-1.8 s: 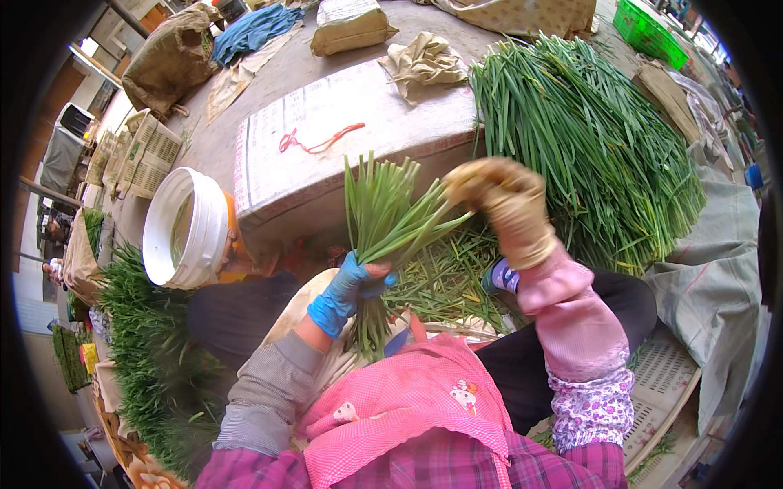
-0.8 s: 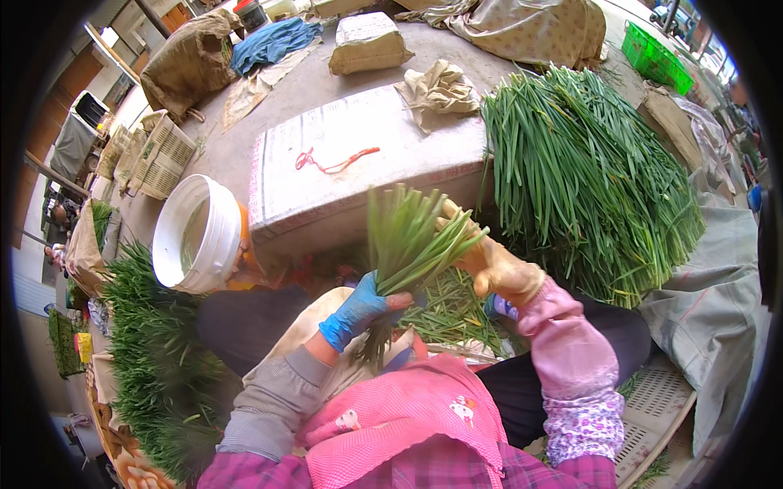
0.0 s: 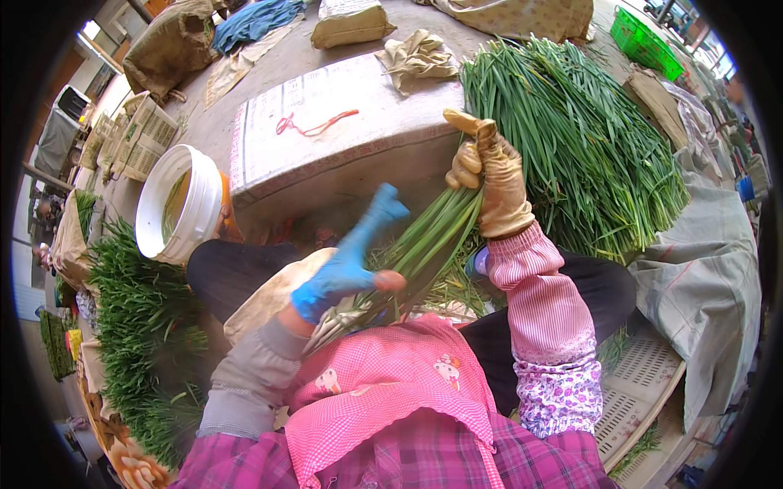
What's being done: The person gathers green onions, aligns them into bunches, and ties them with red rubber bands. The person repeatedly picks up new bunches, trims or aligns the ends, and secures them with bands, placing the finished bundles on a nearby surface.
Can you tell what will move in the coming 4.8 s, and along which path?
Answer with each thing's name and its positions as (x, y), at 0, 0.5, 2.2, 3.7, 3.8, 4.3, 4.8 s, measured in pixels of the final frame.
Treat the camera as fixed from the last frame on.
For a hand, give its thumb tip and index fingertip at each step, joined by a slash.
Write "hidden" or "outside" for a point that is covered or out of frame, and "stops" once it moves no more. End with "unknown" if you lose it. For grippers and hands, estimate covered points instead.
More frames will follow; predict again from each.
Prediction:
bunch of green onions: (422, 244) (325, 225) (284, 299) (432, 22) (430, 29) (311, 101) (305, 123)
red tie band: (316, 130) (316, 130) (316, 130) (316, 130) (316, 128) (326, 129) (336, 129)
left hand: (403, 280)/(392, 200) (318, 268)/(356, 254) (279, 351)/(283, 347) (290, 129)/(290, 115) (294, 131)/(294, 117) (321, 150)/(320, 149) (291, 164)/(289, 152)
right hand: (483, 124)/(445, 116) (292, 405)/(289, 373) (309, 276)/(311, 254) (425, 43)/(432, 42) (427, 45)/(433, 45) (304, 99)/(311, 95) (310, 101)/(340, 82)

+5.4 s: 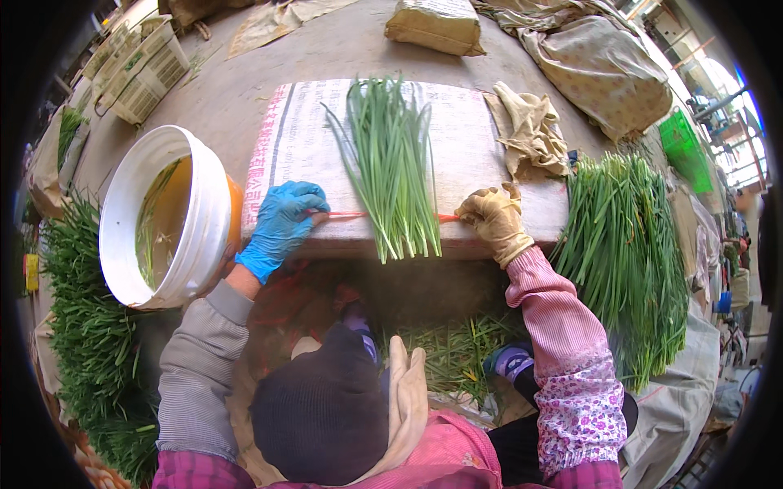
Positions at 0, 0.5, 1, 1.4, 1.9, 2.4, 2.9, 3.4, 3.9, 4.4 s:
bunch of green onions: hidden hidden hidden hidden (640, 235) (685, 253) (578, 380) (521, 403) (453, 342) (442, 341)
left hand: (323, 216)/(322, 211) (437, 216)/(440, 208) (413, 226)/(429, 189) (409, 226)/(426, 194) (407, 224)/(427, 194) (422, 225)/(431, 184) (621, 367)/(614, 286) (506, 431)/(506, 405) (451, 385)/(443, 385) (438, 381)/(431, 374)
right hand: (462, 216)/(461, 215) (465, 214)/(463, 210) (483, 211)/(488, 187) (592, 181)/(638, 164) (664, 178)/(668, 174) (749, 198)/(748, 187) (694, 280)/(684, 243) (605, 339)/(595, 292) (576, 321)/(566, 293) (558, 337)/(557, 325)

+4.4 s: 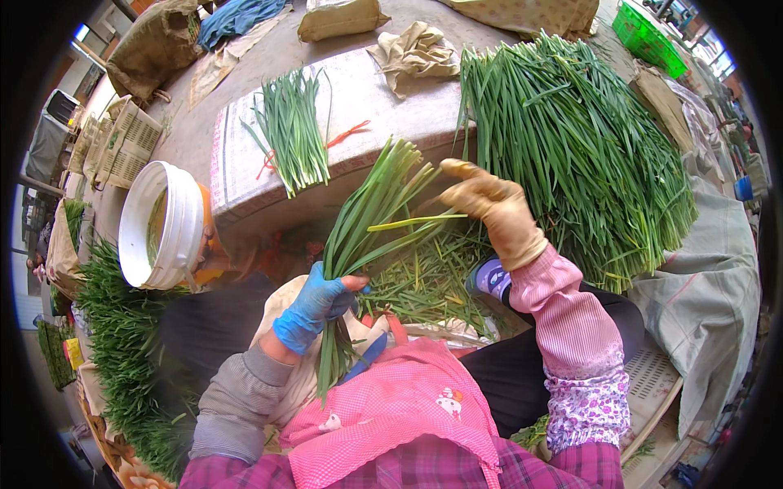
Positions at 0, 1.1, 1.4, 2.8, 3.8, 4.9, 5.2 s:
bunch of green onions: (355, 238) (358, 239) (357, 240) (351, 232) (399, 241) (383, 243) (380, 239)
left hand: (361, 278)/(360, 276) (354, 287)/(363, 264) (354, 289)/(368, 252) (363, 259)/(351, 264) (398, 300)/(370, 231) (347, 254)/(375, 266) (342, 254)/(371, 265)
right hand: (459, 197)/(453, 186) (445, 206)/(428, 189) (493, 156)/(487, 153) (459, 204)/(453, 177) (391, 256)/(386, 226) (497, 177)/(487, 158) (474, 199)/(473, 170)

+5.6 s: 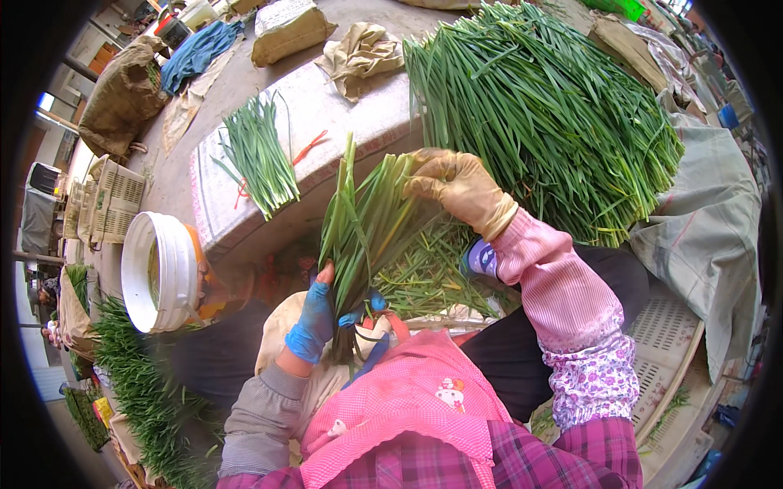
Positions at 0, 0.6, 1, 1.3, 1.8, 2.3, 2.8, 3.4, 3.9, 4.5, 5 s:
bunch of green onions: (361, 238) (345, 232) (360, 238) (400, 263) (391, 269) (361, 252) (384, 281) (392, 290) (282, 297) (318, 314) (271, 343)
left hand: (321, 265)/(364, 271) (309, 266)/(351, 276) (350, 293)/(355, 246) (393, 309)/(390, 259) (414, 300)/(421, 235) (385, 272)/(388, 252) (403, 318)/(417, 273) (325, 305)/(348, 246) (302, 341)/(315, 300) (318, 390)/(316, 331) (283, 395)/(301, 397)
right hand: (424, 183)/(413, 170) (437, 157)/(428, 162) (423, 245)/(384, 176) (403, 178)/(387, 152) (395, 168)/(375, 155) (411, 198)/(410, 204) (407, 175)/(361, 168) (390, 145)/(351, 139) (313, 472)/(289, 460) (307, 338)/(299, 335) (379, 244)/(376, 227)

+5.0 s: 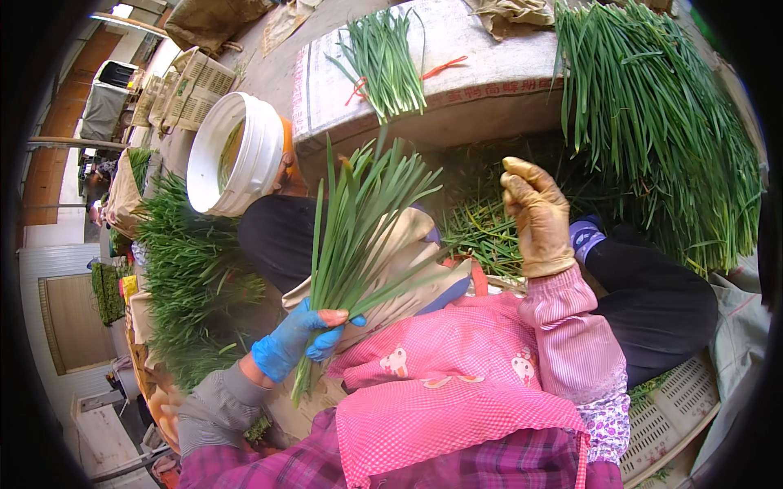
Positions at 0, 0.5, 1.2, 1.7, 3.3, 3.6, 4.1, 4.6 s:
bunch of green onions: (349, 251) (335, 264) (343, 274) (338, 292) (347, 305) (263, 225) (279, 245) (281, 241)
left hand: (342, 312)/(360, 319) (326, 313)/(352, 319) (344, 325)/(350, 330) (332, 345)/(342, 350) (346, 342)/(342, 352) (265, 298)/(257, 274) (252, 293)/(259, 243) (245, 294)/(259, 244)
right hand: (505, 182)/(505, 164) (433, 240)/(420, 218) (374, 247)/(377, 232) (451, 185)/(441, 173) (326, 216)/(321, 211) (412, 127)/(405, 118) (445, 164)/(440, 160) (364, 182)/(365, 181)

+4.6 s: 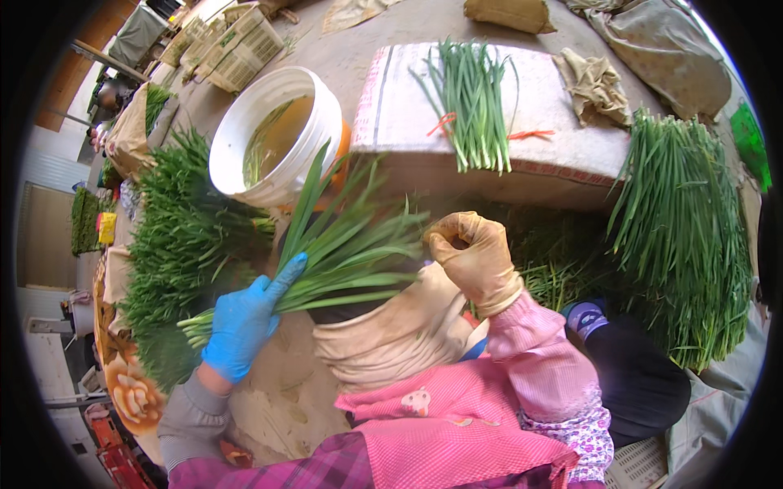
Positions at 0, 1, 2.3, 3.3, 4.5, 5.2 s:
bunch of green onions: (324, 263) (486, 78) (477, 103) stops
left hand: (264, 307)/(299, 261) (458, 60)/(456, 62) (400, 124)/(396, 119) (404, 108)/(416, 93) (441, 127)/(435, 112) (409, 124)/(411, 99)
right hand: (440, 233)/(440, 231) (465, 100)/(470, 96) (422, 139)/(423, 110) (424, 168)/(414, 148) (433, 218)/(422, 216) (428, 270)/(416, 254)

